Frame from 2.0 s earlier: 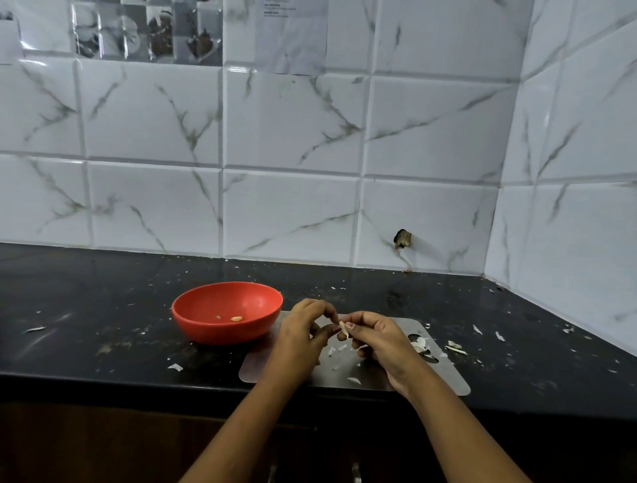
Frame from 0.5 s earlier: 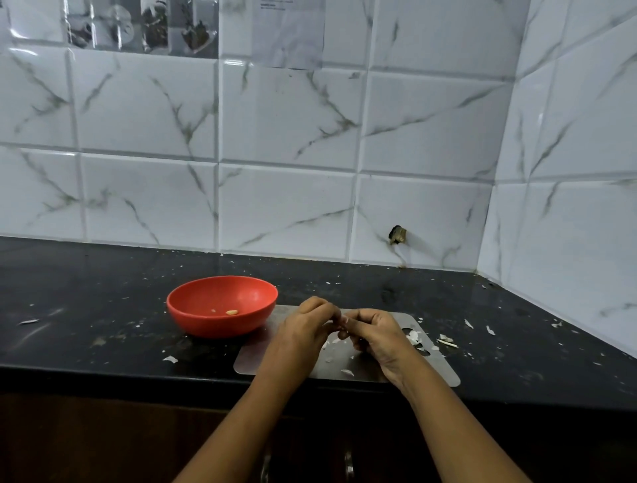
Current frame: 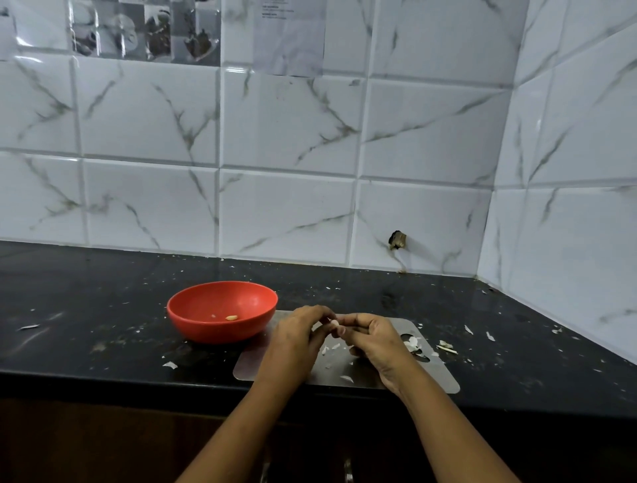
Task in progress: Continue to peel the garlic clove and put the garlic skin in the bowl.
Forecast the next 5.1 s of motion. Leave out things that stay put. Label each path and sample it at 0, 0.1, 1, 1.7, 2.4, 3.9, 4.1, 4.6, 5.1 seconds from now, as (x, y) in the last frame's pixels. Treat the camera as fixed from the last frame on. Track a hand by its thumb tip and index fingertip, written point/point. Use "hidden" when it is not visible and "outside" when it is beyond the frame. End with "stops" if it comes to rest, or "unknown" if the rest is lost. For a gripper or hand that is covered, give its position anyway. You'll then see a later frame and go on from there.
small pale garlic clove: (334, 324) (332, 323) (327, 328) (329, 329) (330, 333) (334, 327) (331, 327) (324, 324) (321, 324)
left hand: (333, 323)/(336, 316) (333, 321)/(334, 320) (327, 320)/(331, 340) (327, 316)/(325, 340) (330, 322)/(320, 348) (327, 324)/(339, 330) (324, 321)/(333, 324) (317, 316)/(321, 320) (322, 327)/(322, 322)
right hand: (332, 326)/(329, 320) (329, 327)/(328, 323) (329, 333)/(330, 347) (334, 333)/(329, 349) (331, 332)/(329, 335) (336, 328)/(323, 335) (336, 327)/(324, 337) (338, 329)/(326, 338) (340, 332)/(328, 342)

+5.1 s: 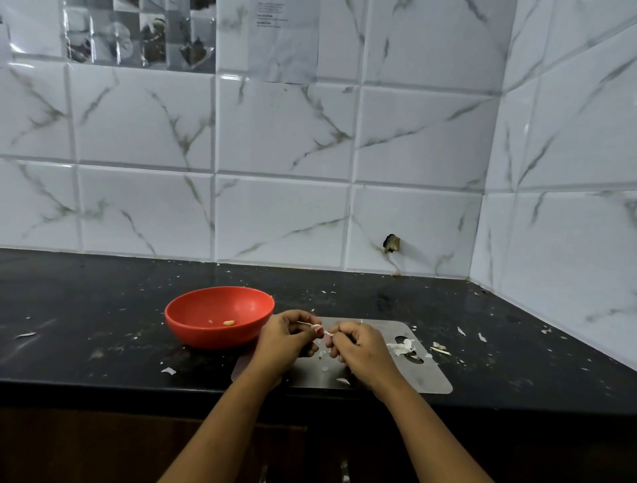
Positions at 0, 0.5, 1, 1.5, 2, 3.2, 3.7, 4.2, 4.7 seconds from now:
left hand: (318, 331)/(318, 326) (317, 330)/(322, 324) (315, 333)/(324, 326) (319, 337)/(333, 327) (320, 337)/(334, 327) (316, 333)/(323, 323) (327, 329)/(334, 323) (324, 330)/(331, 326) (327, 332)/(338, 329)
right hand: (335, 335)/(324, 345) (370, 326)/(361, 340) (333, 327)/(326, 323) (322, 333)/(326, 325) (327, 336)/(320, 327) (326, 329)/(320, 323) (330, 326)/(330, 328) (321, 329)/(325, 331) (321, 333)/(329, 335)

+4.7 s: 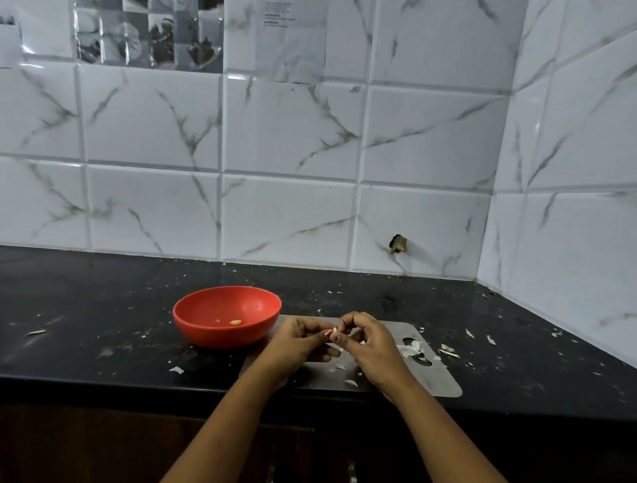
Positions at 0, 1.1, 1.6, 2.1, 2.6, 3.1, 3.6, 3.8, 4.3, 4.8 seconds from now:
left hand: (334, 333)/(346, 331) (332, 337)/(343, 334) (330, 340)/(345, 336) (331, 340)/(346, 336) (335, 335)/(344, 334) (331, 325)/(333, 330) (330, 330)/(332, 332) (329, 333)/(335, 336) (332, 336)/(340, 334) (328, 325)/(330, 340)
right hand: (329, 334)/(337, 336) (328, 334)/(334, 331) (328, 339)/(333, 338) (328, 339)/(334, 341) (336, 330)/(339, 332) (338, 330)/(341, 333) (347, 335)/(341, 335) (334, 333)/(334, 331) (337, 335)/(339, 333) (330, 331)/(329, 336)

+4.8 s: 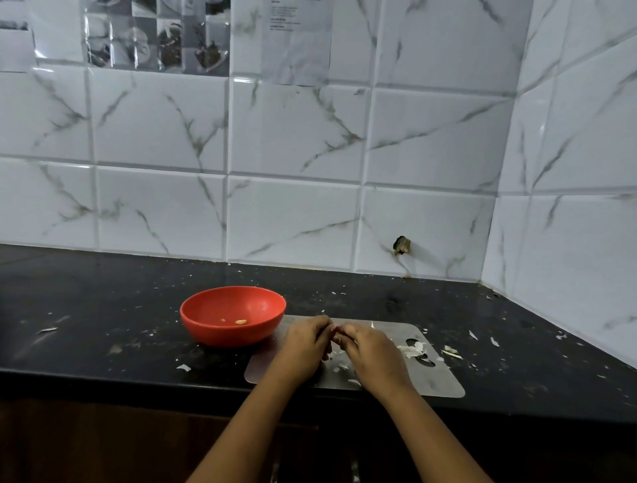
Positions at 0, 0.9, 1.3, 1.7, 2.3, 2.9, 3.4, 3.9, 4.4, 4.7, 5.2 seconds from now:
left hand: (332, 325)/(334, 340) (333, 327)/(332, 345) (333, 332)/(332, 340) (334, 329)/(341, 334) (331, 333)/(340, 332) (334, 333)/(343, 335) (335, 332)/(345, 335) (337, 332)/(347, 336) (336, 334)/(346, 338) (337, 336)/(345, 339) (330, 330)/(336, 329)
right hand: (334, 331)/(333, 336) (334, 338)/(335, 355) (335, 333)/(336, 352) (344, 326)/(338, 335) (341, 334)/(347, 330) (339, 335)/(346, 331) (340, 334)/(348, 331) (338, 335)/(346, 334) (339, 334)/(346, 334) (338, 335)/(343, 338) (339, 338)/(346, 331)

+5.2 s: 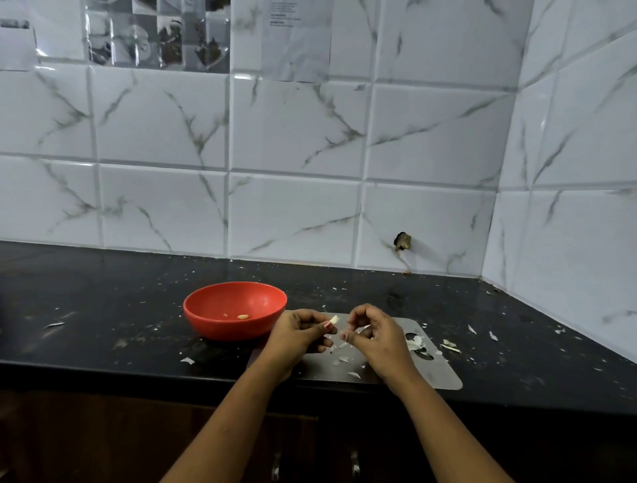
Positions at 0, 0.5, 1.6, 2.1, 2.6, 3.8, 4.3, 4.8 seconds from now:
small pale garlic clove: (332, 321) (336, 329) (339, 333) (335, 331) stops
right hand: (339, 332)/(346, 325) (340, 327)/(335, 324) (347, 329)/(337, 333) (346, 325)/(335, 326) (338, 328)/(333, 330) (339, 329)/(333, 334) (335, 331)/(336, 326) (336, 335)/(337, 326)

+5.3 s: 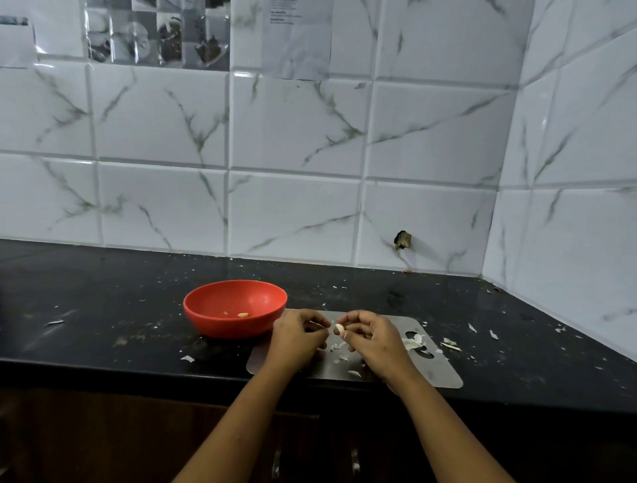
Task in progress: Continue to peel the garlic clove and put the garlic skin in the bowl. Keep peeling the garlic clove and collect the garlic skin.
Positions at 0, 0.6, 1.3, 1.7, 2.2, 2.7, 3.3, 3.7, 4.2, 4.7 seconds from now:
small pale garlic clove: (339, 328) (337, 326) (317, 315) (275, 276) hidden hidden hidden hidden hidden hidden
unpeeled white garlic clove: hidden hidden hidden (369, 327) (369, 327) (369, 327) (369, 327) (369, 329) (351, 312) (343, 320)
left hand: (322, 329)/(327, 325) (331, 328)/(333, 328) (317, 318)/(314, 322) (276, 277)/(271, 279) (233, 317)/(231, 310) (228, 285)/(241, 288) (340, 340)/(343, 327) (355, 340)/(358, 335) (341, 315)/(351, 308) (341, 326)/(349, 320)
right hand: (338, 330)/(336, 324) (339, 328)/(342, 324) (340, 321)/(340, 321) (305, 321)/(294, 322) (302, 326)/(295, 331) (308, 316)/(299, 319) (390, 312)/(375, 308) (378, 322)/(369, 321) (348, 315)/(348, 308) (344, 334)/(345, 325)

